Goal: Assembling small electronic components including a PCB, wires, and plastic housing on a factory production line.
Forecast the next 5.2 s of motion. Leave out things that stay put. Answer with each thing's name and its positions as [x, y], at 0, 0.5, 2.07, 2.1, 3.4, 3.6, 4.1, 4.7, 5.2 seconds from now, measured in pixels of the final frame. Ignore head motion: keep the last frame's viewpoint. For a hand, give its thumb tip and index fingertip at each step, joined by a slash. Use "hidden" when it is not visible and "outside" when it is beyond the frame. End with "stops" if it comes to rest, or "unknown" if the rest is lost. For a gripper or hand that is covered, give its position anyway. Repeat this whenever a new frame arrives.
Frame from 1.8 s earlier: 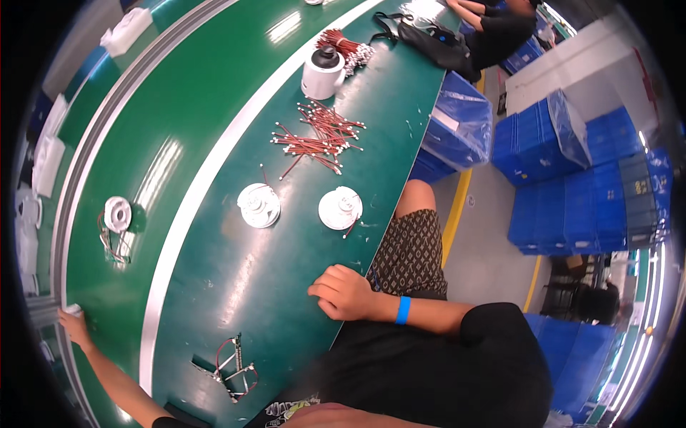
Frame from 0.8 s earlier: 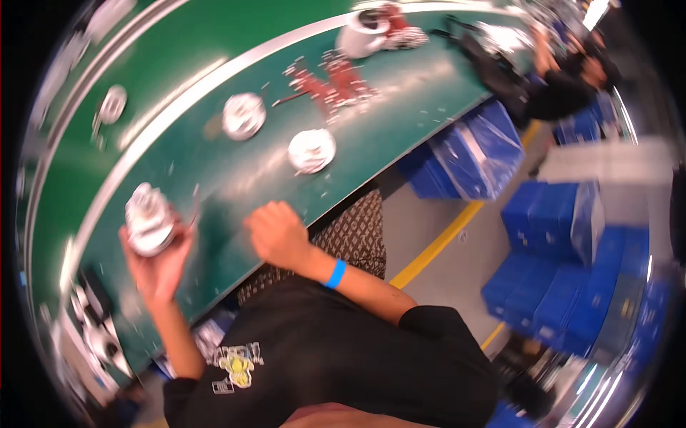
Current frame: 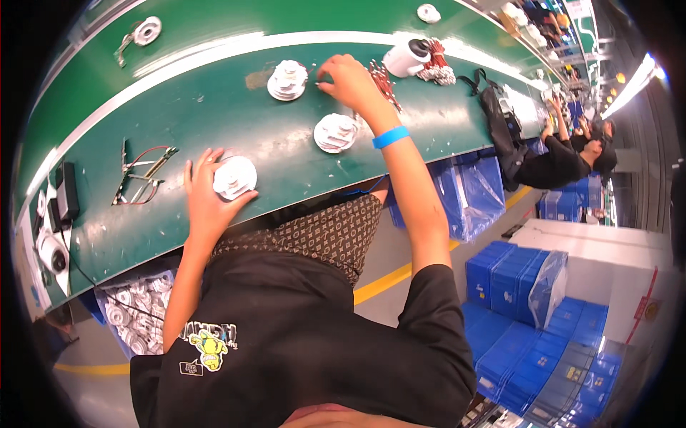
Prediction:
wired pair of green circuit boards: [146, 163] [146, 163] [146, 163] [146, 163] [170, 141] [173, 125] [169, 109] [172, 105] [170, 121]
red wire with white connectors: [322, 81] hidden [260, 184] [257, 184] [285, 198] [285, 198] [285, 198] [285, 198] hidden
left hand: [250, 192]/[223, 163] [254, 195]/[221, 144] [259, 188]/[215, 147] [260, 190]/[212, 147] [148, 118]/[154, 95] [148, 118]/[153, 113] [155, 139]/[154, 118] [159, 117]/[154, 107] [141, 118]/[158, 108]
right hand: [326, 81]/[327, 73] [430, 33]/[420, 31] [256, 187]/[258, 188] [258, 184]/[260, 183] [241, 110]/[230, 100] [241, 108]/[237, 95] [227, 119]/[225, 113] [229, 124]/[227, 119] [224, 141]/[225, 135]

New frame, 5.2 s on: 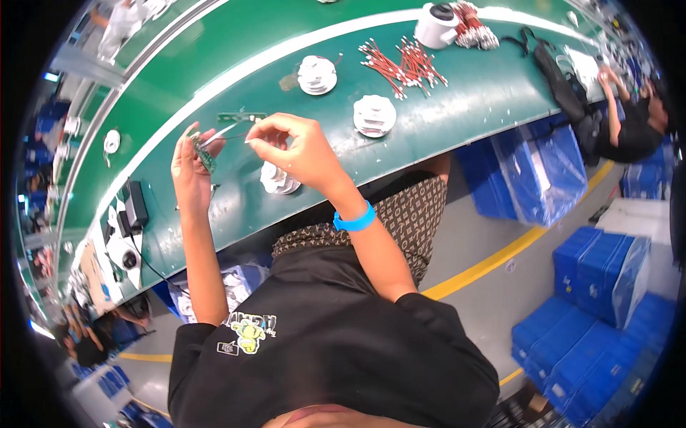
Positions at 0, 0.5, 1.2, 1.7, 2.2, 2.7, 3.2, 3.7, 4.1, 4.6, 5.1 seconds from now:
wired pair of green circuit boards: [217, 137] [227, 185] [233, 178] [237, 185] [214, 189] [243, 214] [261, 196] stops
red wire with white connectors: hidden hidden hidden hidden hidden [307, 164] [289, 168] [267, 178] stops
left hand: [185, 140]/[200, 128] [223, 161]/[240, 149] [228, 158]/[245, 144] [231, 161]/[244, 147] [203, 173]/[221, 159] [226, 191]/[246, 178] [235, 174]/[257, 156] [246, 175]/[268, 158] [247, 176]/[270, 157] [250, 181]/[269, 159] [247, 181]/[262, 160]
right hand: [255, 145]/[256, 140] [244, 167]/[241, 163] [247, 162]/[246, 160] [247, 163]/[246, 159] [306, 187]/[311, 149] [335, 163]/[330, 155] [297, 170]/[297, 161] [278, 187]/[274, 177] [283, 187]/[278, 178] [279, 189]/[277, 184] [275, 188]/[276, 182]

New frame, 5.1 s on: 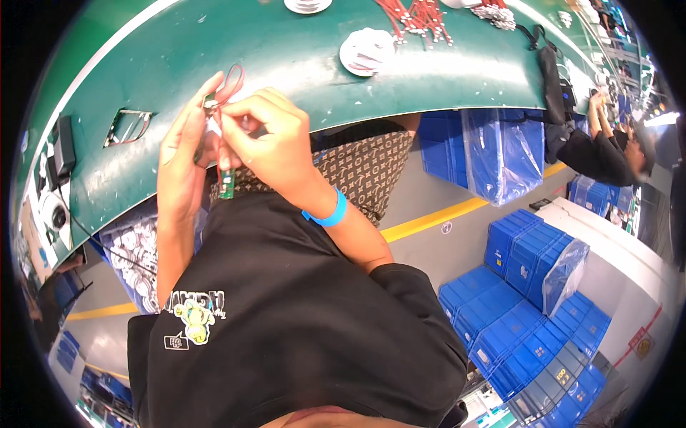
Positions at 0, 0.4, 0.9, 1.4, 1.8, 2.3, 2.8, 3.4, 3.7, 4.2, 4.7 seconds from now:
white round plastic housing: hidden [235, 104] outside hidden hidden hidden hidden hidden hidden hidden hidden
white round plastic housing: hidden hidden hidden outside [111, 5] [173, 35] [217, 93] [240, 82] [238, 82] [243, 75] [247, 85]
wired pair of green circuit boards: [215, 128] [199, 109] [245, 12] outside stops
red wire with white connectors: [223, 108] [226, 77] hidden hidden hidden hidden hidden hidden hidden hidden hidden
red wire with white connectors: hidden hidden hidden hidden [449, 40] [318, 95] [300, 81] [288, 97] [293, 98] [283, 85] [268, 94]
left hand: [193, 106]/[216, 80] [226, 134]/[198, 69] outside [120, 1]/outside [113, 12]/[107, 8] [131, 85]/[168, 51] [229, 137]/[206, 99] [253, 123]/[221, 71] [222, 123]/[224, 69] [250, 107]/[221, 64] [256, 121]/[242, 70]
right hand: [229, 117]/[231, 109] [379, 63]/[389, 55] [400, 48]/[407, 48] [393, 43]/[399, 39] [448, 53]/[449, 53] [372, 110]/[382, 104] [307, 106]/[312, 88] [284, 102]/[286, 100] [287, 103]/[288, 99] [279, 96]/[279, 83] [264, 100]/[267, 87]

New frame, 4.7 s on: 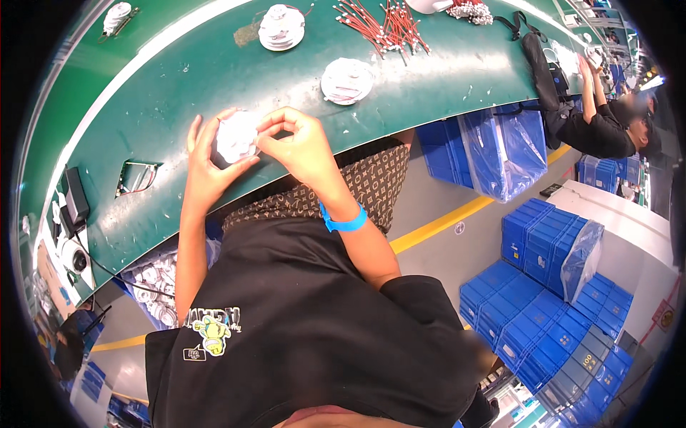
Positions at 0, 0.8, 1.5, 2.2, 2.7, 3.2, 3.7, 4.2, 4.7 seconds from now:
wired pair of green circuit boards: [137, 177] [137, 177] [137, 177] [136, 177] [142, 162] [163, 163] [175, 169] [190, 180] [198, 174]
red wire with white connectors: [260, 137] [255, 141] [273, 131] [300, 118] stops
left hand: [255, 160]/[234, 113] [263, 160]/[242, 116] [115, 193]/[112, 182] [107, 190]/[110, 190] [108, 167]/[117, 164] [124, 161]/[134, 150] [148, 164]/[155, 142] [166, 164]/[181, 142] [177, 157]/[192, 141]
right hand: [259, 141]/[260, 128] [260, 139]/[269, 123] [241, 169]/[227, 154] [209, 151]/[206, 140] [211, 94]/[223, 83] [217, 114]/[214, 89] [222, 112]/[217, 99] [221, 139]/[218, 125] [226, 126]/[218, 123]

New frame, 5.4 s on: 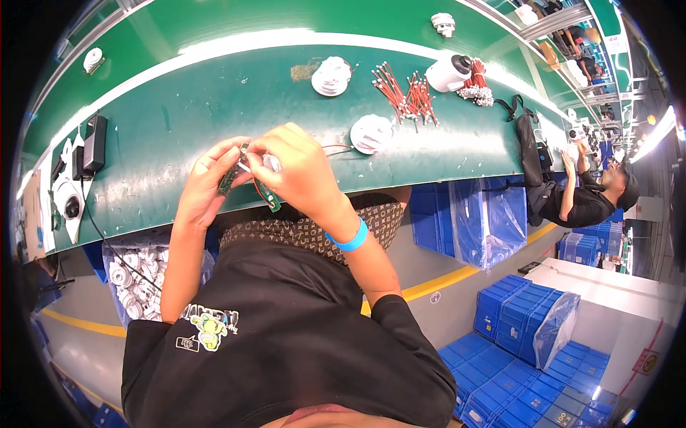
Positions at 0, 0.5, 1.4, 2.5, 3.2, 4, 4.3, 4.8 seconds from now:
wired pair of green circuit boards: [242, 171] [242, 172] [238, 175] [252, 174] [255, 194] [289, 177] [287, 182] [294, 180]
red wire with white connectors: [337, 147] [337, 147] [337, 147] hidden [357, 157] [311, 161] [295, 168] [301, 166]
left hand: [233, 149]/[247, 141] [234, 151]/[246, 145] [236, 155]/[245, 144] [230, 155]/[243, 144] [227, 162]/[241, 152] [256, 142]/[275, 132] [258, 157]/[276, 143] [266, 159]/[283, 145]
right hand: [255, 157]/[259, 152] [259, 158]/[261, 155] [255, 163]/[258, 155] [288, 153]/[292, 142] [339, 165]/[337, 159] [296, 177]/[298, 169] [289, 181]/[289, 172] [292, 176]/[295, 167]

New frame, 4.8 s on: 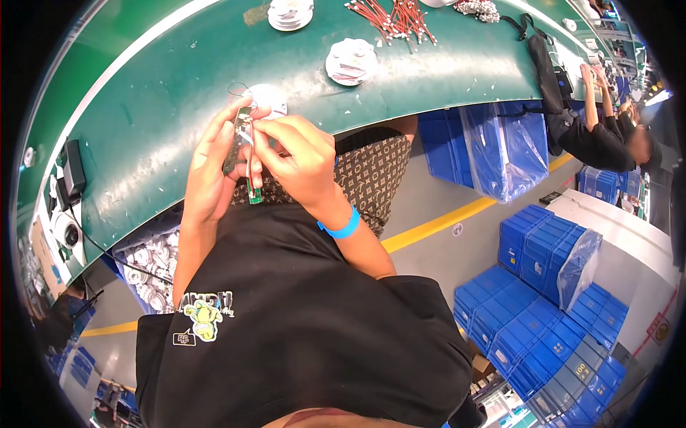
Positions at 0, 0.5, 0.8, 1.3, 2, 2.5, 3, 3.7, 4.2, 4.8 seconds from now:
white round plastic housing: [265, 103] [265, 103] [265, 103] [260, 97] outside outside hidden hidden hidden hidden
white round plastic housing: hidden hidden hidden hidden hidden hidden outside [120, 34] [147, 43] [266, 68]
wired pair of green circuit boards: [242, 144] [261, 149] [270, 149] [279, 51] hidden hidden hidden hidden hidden hidden
left hand: [225, 122]/[246, 100] [234, 124]/[250, 101] [235, 126]/[252, 104] [267, 133]/[243, 67] [248, 2]/outside outside outside [137, 48]/[139, 35] [159, 50]/[163, 39] [250, 100]/[219, 47]
right hand: [262, 132]/[262, 122] [264, 130]/[267, 126] [262, 132]/[265, 130] [280, 113]/[287, 85] [293, 55]/[292, 46] [376, 43]/[379, 35] [362, 44]/[365, 36] [286, 58]/[288, 48] [271, 67]/[273, 57] [255, 128]/[255, 121]

